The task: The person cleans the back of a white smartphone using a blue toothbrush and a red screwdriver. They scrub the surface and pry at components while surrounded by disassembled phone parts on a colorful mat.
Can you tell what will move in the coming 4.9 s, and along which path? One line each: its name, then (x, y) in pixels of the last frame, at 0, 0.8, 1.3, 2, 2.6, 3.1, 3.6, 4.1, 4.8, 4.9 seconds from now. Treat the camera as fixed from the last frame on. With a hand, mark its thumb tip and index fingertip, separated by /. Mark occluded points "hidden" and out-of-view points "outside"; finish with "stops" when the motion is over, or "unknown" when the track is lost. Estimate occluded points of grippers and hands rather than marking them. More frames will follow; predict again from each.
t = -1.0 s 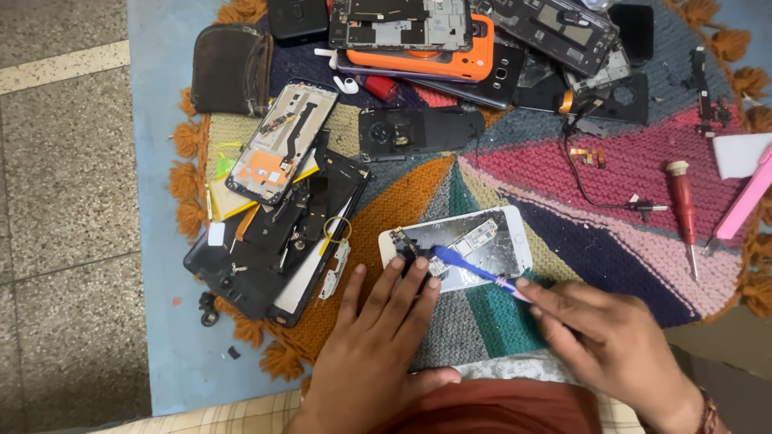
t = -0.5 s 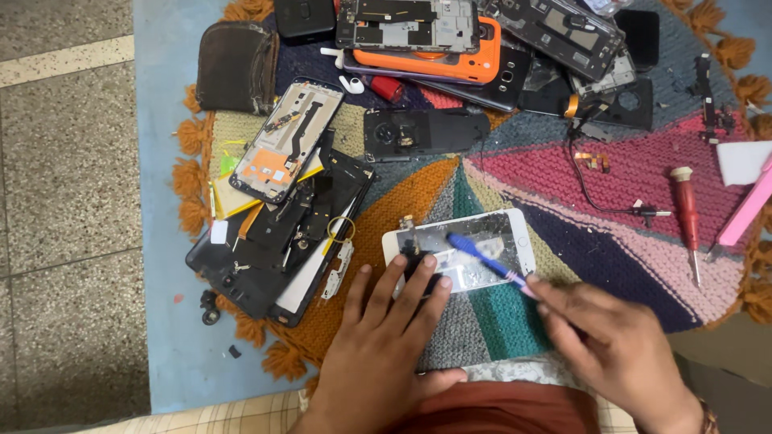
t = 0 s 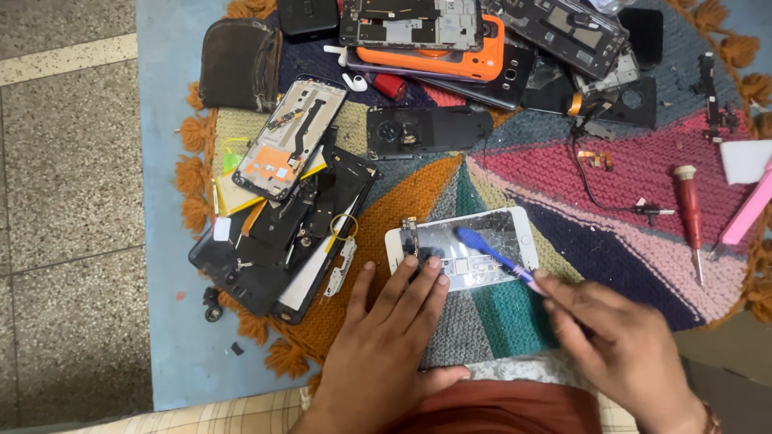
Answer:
blue toothbrush: (516, 269) (524, 258) (521, 276) (496, 243) (514, 270) (510, 282) (527, 276) (530, 273) (531, 259) (515, 291)
left hand: (466, 378)/(438, 281) (462, 379)/(449, 291) (465, 377)/(444, 288) (463, 377)/(454, 305) (465, 374)/(449, 293) stops
right hand: (553, 317)/(542, 281) (557, 301)/(545, 265) (552, 320)/(546, 284) (528, 297)/(515, 260) (547, 312)/(539, 281) (554, 322)/(541, 298) (569, 316)/(553, 298) (568, 312)/(553, 290) (581, 301)/(567, 276) (562, 326)/(544, 306)

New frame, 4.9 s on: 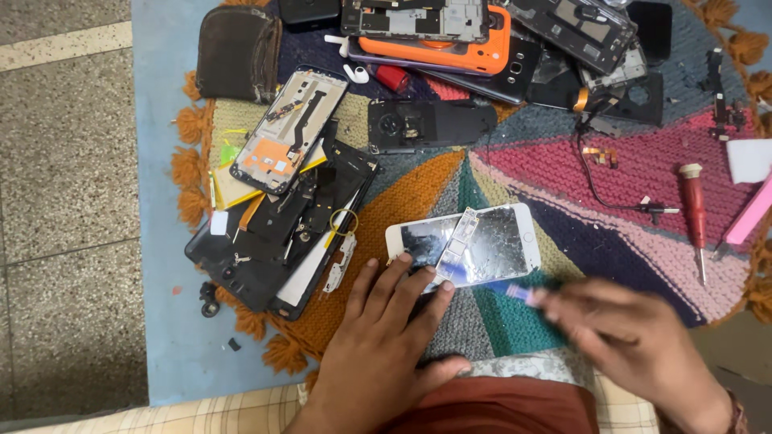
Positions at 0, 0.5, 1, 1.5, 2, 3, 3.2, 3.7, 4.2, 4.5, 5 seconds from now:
blue toothbrush: (514, 291) (532, 268) (512, 300) (532, 266) (512, 292) (524, 275) (517, 291) (535, 260) (517, 287) (513, 292) (516, 280)
right hand: (561, 327)/(543, 307) (571, 305)/(558, 287) (565, 333)/(544, 309) (578, 305)/(563, 279) (560, 329)/(541, 304) (570, 311)/(555, 289) (561, 326)/(543, 306) (580, 301)/(565, 273) (566, 324)/(544, 296) (560, 324)/(541, 308) (564, 315)/(548, 294)

